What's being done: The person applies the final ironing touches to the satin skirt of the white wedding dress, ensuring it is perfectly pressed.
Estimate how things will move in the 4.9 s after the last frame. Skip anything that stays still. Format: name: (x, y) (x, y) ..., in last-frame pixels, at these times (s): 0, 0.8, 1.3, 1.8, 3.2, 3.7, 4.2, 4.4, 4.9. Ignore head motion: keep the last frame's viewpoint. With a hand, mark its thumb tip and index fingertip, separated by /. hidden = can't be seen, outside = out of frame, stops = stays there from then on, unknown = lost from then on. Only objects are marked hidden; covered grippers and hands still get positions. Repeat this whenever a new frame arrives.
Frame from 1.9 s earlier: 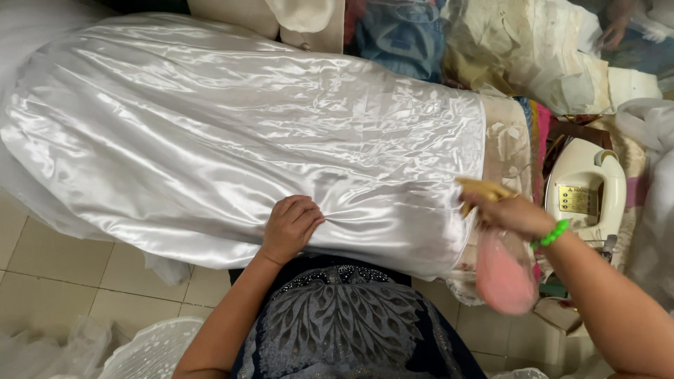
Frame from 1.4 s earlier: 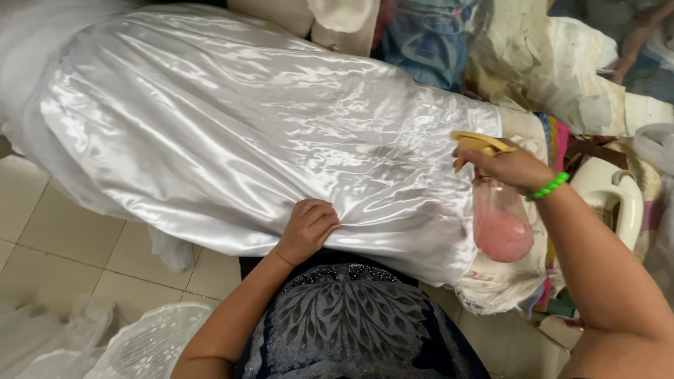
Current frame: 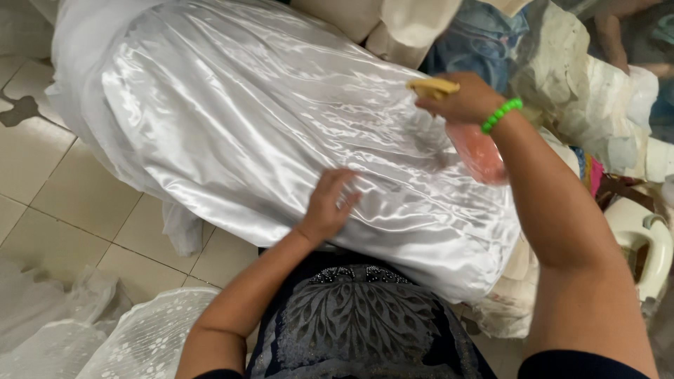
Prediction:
pink spray bottle with yellow trigger: (471, 137) outside hidden hidden hidden hidden hidden hidden hidden
cream electric iron: (638, 253) (638, 253) (638, 253) (638, 253) (604, 222) (604, 218) (583, 228) (598, 215) (519, 235)
left hand: (361, 199)/(360, 180) (441, 158)/(433, 122) (443, 153)/(434, 118) (439, 156)/(432, 121) (439, 158)/(430, 124) (440, 157)/(429, 125) (441, 157)/(430, 125) (438, 155)/(431, 124) (434, 130)/(430, 107)
right hand: (419, 107)/(426, 100) (656, 211)/(649, 172) unknown

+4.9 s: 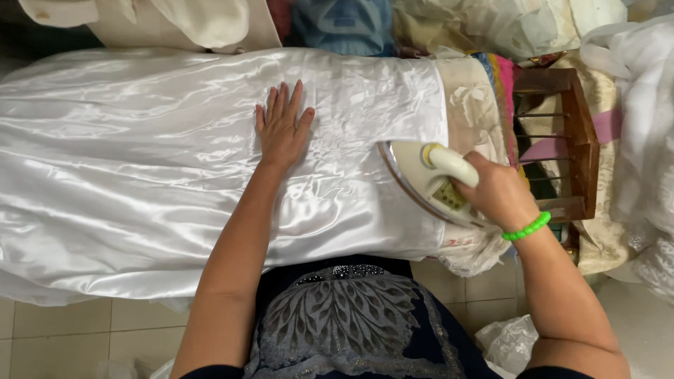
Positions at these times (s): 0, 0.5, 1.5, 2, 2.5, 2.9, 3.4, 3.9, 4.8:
cream electric iron: (437, 182) (422, 122) (386, 128) (353, 199) (336, 150) (276, 203) (256, 139) (366, 99) (414, 170)
left hand: (310, 114)/(300, 89) (301, 111)/(293, 86) (271, 196)/(264, 180) (243, 214)/(240, 208) (229, 225)/(228, 219) (225, 236)/(221, 228) (232, 228)/(225, 221) (240, 234)/(234, 230) (261, 323)/(247, 306)
right hand: (459, 189)/(466, 172) (436, 124)/(445, 114) (406, 124)/(409, 109) (387, 203)/(379, 180) (363, 147)/(358, 118) (313, 193)/(305, 174) (287, 123)/(281, 108) (396, 86)/(397, 75) (453, 169)/(451, 148)

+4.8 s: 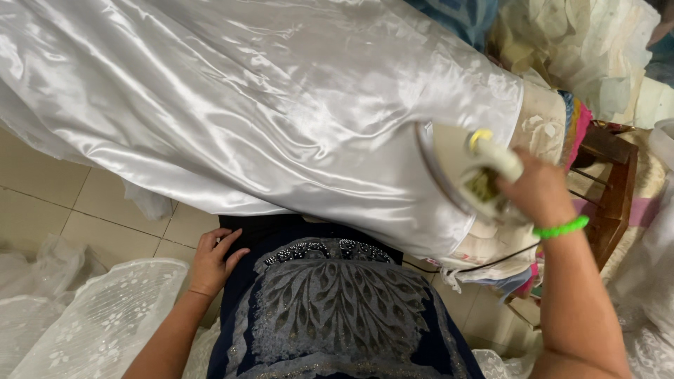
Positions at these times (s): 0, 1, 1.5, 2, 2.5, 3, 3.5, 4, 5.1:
cream electric iron: (472, 171) (390, 145) (336, 60) (308, 94) (260, 67) (223, 6) (180, 50) (152, 29) outside
left hand: (248, 257)/(241, 235) (238, 259)/(230, 251) (233, 256)/(226, 255) (175, 140)/(151, 152) (153, 124)/(158, 139) (149, 131)/(155, 144) (147, 123)/(155, 133) (145, 126)/(151, 138) (147, 128)/(154, 139)
right hand: (501, 187)/(507, 167) (417, 151)/(419, 127) (359, 67)/(358, 32) (330, 89)/(329, 62) (284, 63)/(277, 46) outside (204, 35)/(189, 14) (178, 10)/outside outside

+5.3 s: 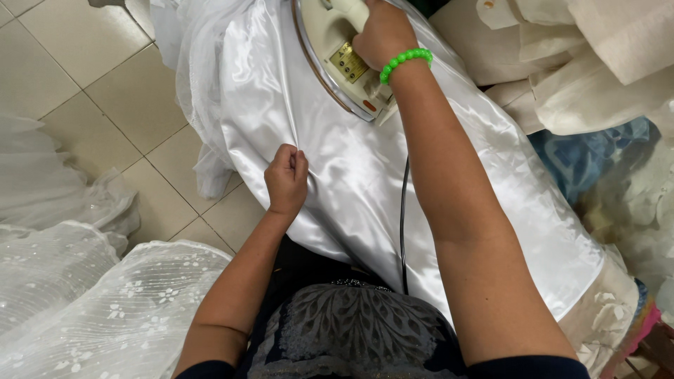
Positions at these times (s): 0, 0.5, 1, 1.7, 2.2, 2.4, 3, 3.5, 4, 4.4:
cream electric iron: (341, 53) (363, 63) (432, 105) (389, 77) (384, 102) (401, 86) (354, 81) (343, 82) (382, 59) (403, 159)
right hand: (365, 44)/(357, 23) (388, 52)/(385, 28) (459, 105)/(461, 91) (412, 79)/(411, 63) (407, 98)/(403, 83) (425, 90)/(425, 72) (382, 76)/(378, 57) (371, 79)/(364, 67) (409, 52)/(408, 29) (427, 166)/(429, 137)

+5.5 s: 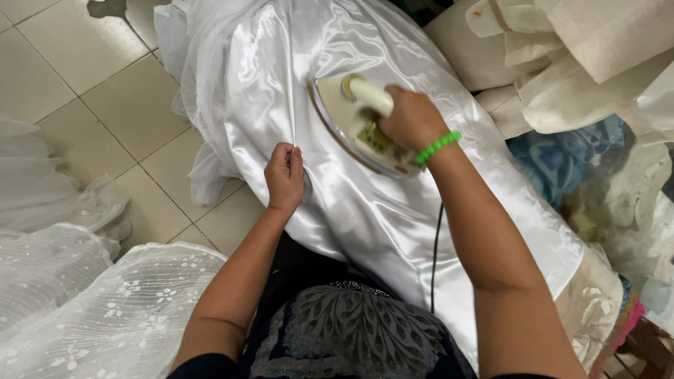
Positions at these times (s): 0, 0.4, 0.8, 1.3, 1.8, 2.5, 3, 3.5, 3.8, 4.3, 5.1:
cream electric iron: (363, 123) (356, 145) (370, 88) (444, 107) (398, 227) (466, 196) (480, 284) (531, 278) (469, 326) (524, 219) (554, 300)
white satin wedding dress: (350, 171) (348, 187) (355, 165) (361, 160) (361, 153) (376, 150) stops
left hand: (296, 155)/(300, 164) (299, 154)/(300, 166) (298, 155)/(299, 166) (302, 154)/(303, 168) (317, 181)/(314, 191) (329, 179)/(314, 169) (394, 187)/(386, 152) stops
right hand: (386, 126)/(385, 109) (384, 145)/(379, 136) (394, 86)/(391, 69) (466, 110)/(469, 98) (422, 241)/(419, 214) (483, 210)/(492, 189) (499, 309)/(506, 284) (541, 300)/(548, 288) (490, 354)/(490, 327) (536, 231)/(548, 214) (580, 323)/(584, 308)

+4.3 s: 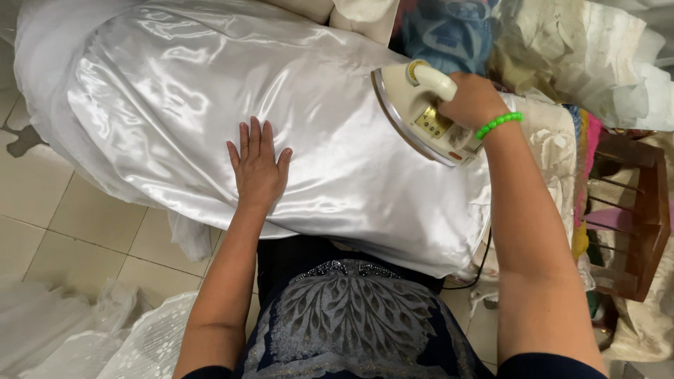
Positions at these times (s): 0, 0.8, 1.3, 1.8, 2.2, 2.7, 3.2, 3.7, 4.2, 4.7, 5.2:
cream electric iron: (424, 113) (496, 168) (421, 176) (281, 159) (256, 79) (214, 109) (194, 109) (191, 55) (167, 54) (174, 52) (224, 73)
white satin wedding dress: (290, 132) (290, 132) (290, 132) (264, 130) (263, 139) (267, 154) stops
left hand: (290, 156)/(267, 132) (288, 156)/(267, 130) (243, 160)/(218, 141) (180, 161)/(186, 172) (179, 167)/(187, 177) stops
right hand: (439, 117)/(443, 96) (526, 176)/(526, 160) (441, 185)/(438, 159) (306, 160)/(294, 140) (269, 70)/(265, 53) (229, 97)/(226, 90) (214, 93)/(203, 89) (204, 38)/(197, 22) (182, 38)/(170, 26) (187, 36)/(179, 22) (231, 64)/(227, 48)

